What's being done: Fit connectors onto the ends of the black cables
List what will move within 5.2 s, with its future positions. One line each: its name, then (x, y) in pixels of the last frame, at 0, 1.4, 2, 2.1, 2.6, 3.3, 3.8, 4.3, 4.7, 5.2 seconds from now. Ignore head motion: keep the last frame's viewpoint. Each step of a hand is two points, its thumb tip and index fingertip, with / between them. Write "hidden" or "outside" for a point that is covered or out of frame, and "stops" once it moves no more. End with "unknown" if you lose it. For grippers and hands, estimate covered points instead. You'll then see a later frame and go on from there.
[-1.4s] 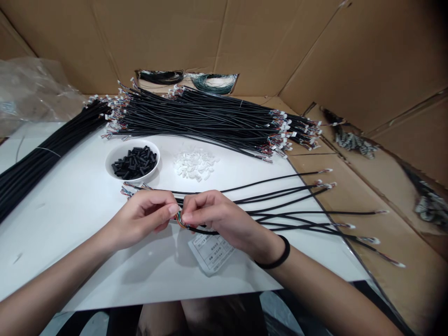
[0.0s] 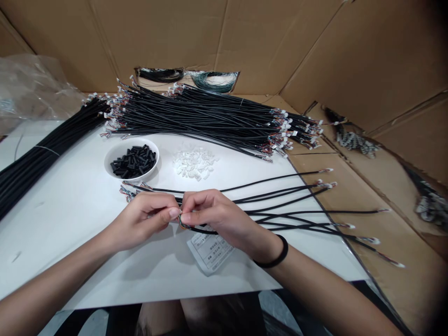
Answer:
black cable with white connectors: (287, 228) (287, 228) (285, 227) (285, 226) (286, 226) (283, 226) (277, 219) (266, 208) stops
right hand: (178, 220)/(187, 222) (178, 219)/(186, 219) (180, 219)/(188, 218) (180, 217)/(188, 218) (181, 218)/(189, 219) (177, 221)/(186, 223) (184, 206)/(184, 220) (180, 204)/(181, 218) stops

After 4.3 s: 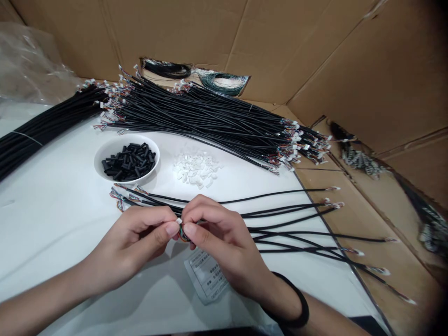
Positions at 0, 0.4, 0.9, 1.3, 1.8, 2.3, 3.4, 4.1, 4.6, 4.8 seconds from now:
black cable with white connectors: (293, 242) (292, 242) (292, 243) (290, 242) (290, 242) (289, 243) (307, 255) (316, 262) (317, 269) (321, 273)
left hand: (180, 223)/(160, 251) (180, 223)/(160, 254) (180, 223)/(160, 252) (180, 222)/(164, 251) (179, 223)/(166, 249) (180, 226)/(158, 251) (172, 211)/(161, 239) (172, 212)/(161, 239) (178, 223)/(167, 245) (175, 227)/(166, 253)
right hand: (182, 223)/(182, 241) (180, 223)/(184, 241) (180, 223)/(183, 240) (181, 223)/(182, 238) (183, 223)/(180, 235) (183, 223)/(181, 237) (185, 221)/(185, 206) (183, 226)/(181, 231) (185, 239)/(185, 246) (188, 241)/(185, 252)

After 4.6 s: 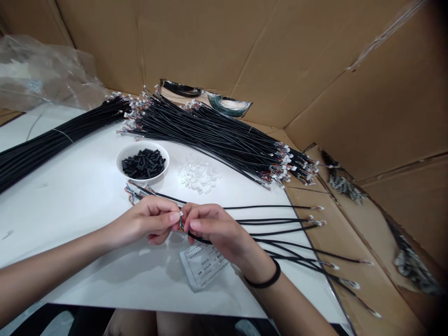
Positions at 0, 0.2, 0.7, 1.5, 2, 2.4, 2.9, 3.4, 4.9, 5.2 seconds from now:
black cable with white connectors: (279, 250) (280, 252) (283, 263) (301, 294) (302, 296) (274, 272) (258, 256) (247, 253) stops
left hand: (182, 213)/(172, 231) (181, 215)/(171, 235) (177, 211)/(169, 231) (176, 214)/(167, 229) (178, 212)/(170, 226) (179, 204)/(173, 222) (178, 209)/(171, 226) (181, 220)/(166, 237) (181, 227)/(160, 242) (182, 230)/(163, 246)
right hand: (188, 224)/(186, 230) (190, 224)/(187, 235) (193, 227)/(182, 230) (193, 228)/(182, 235) (191, 222)/(186, 228) (187, 213)/(190, 222) (187, 214)/(187, 228) (183, 225)/(185, 235) (185, 235)/(182, 245) (186, 235)/(183, 247)

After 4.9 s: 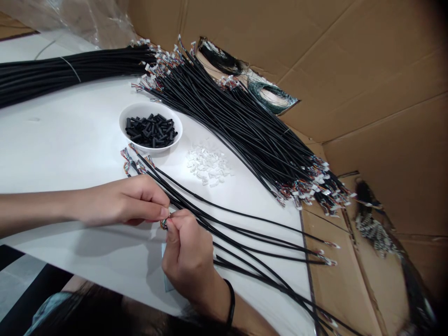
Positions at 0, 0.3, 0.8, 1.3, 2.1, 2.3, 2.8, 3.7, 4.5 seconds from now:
black cable with white connectors: (242, 271) (241, 273) (243, 274) (252, 288) (267, 293) (268, 287) (257, 280) hidden hidden
left hand: (170, 214)/(139, 223) (170, 218)/(141, 229) (170, 218)/(150, 237) (167, 218)/(143, 224) (159, 188)/(145, 194) (156, 183)/(140, 191) (145, 152)/(137, 166) (90, 60)/(83, 51) (127, 49)/(121, 42)
right hand: (173, 224)/(165, 235) (173, 224)/(166, 237) (175, 227)/(168, 239) (172, 226)/(166, 236) (175, 208)/(167, 209) (169, 207)/(165, 202) (172, 205)/(160, 199) (161, 210)/(154, 203) (158, 214)/(155, 207)

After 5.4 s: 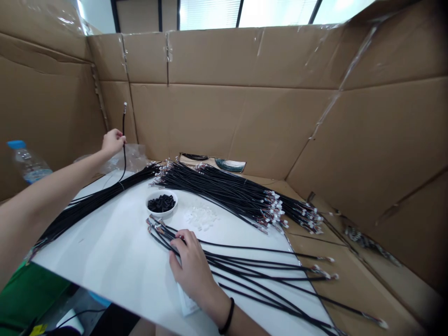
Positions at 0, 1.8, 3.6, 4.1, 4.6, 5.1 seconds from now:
black cable with one white connector: hidden (112, 180) (117, 169) (108, 129) (128, 70) (212, 226)
right hand: (174, 252)/(169, 249) (177, 250)/(170, 248) (177, 253)/(169, 248) (177, 254)/(169, 249) (177, 253)/(169, 245) (208, 216)/(196, 227)

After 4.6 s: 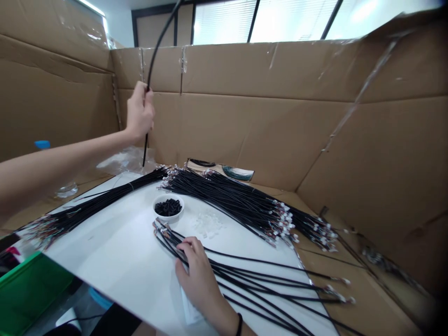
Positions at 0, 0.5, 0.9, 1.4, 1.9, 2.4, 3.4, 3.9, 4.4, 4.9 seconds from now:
black cable with one white connector: (149, 82) (219, 234) (247, 230) (245, 230) (251, 236) (280, 281) (251, 265) (245, 266) stops
left hand: (159, 98)/(163, 100) (216, 235)/(211, 243) (196, 251)/(183, 262) (173, 263)/(162, 266) (188, 253)/(177, 259) (185, 242)/(184, 249) (178, 247)/(175, 257) (177, 247)/(174, 256) (182, 242)/(171, 252) (181, 243)/(170, 252)
right hand: (182, 259)/(175, 249) (216, 224)/(203, 233) (243, 217)/(226, 221) (252, 217)/(236, 221) (183, 250)/(195, 282) (192, 244)/(191, 246) (185, 252)/(184, 264) (186, 250)/(182, 260) (180, 249)/(177, 254) (181, 249)/(179, 252)

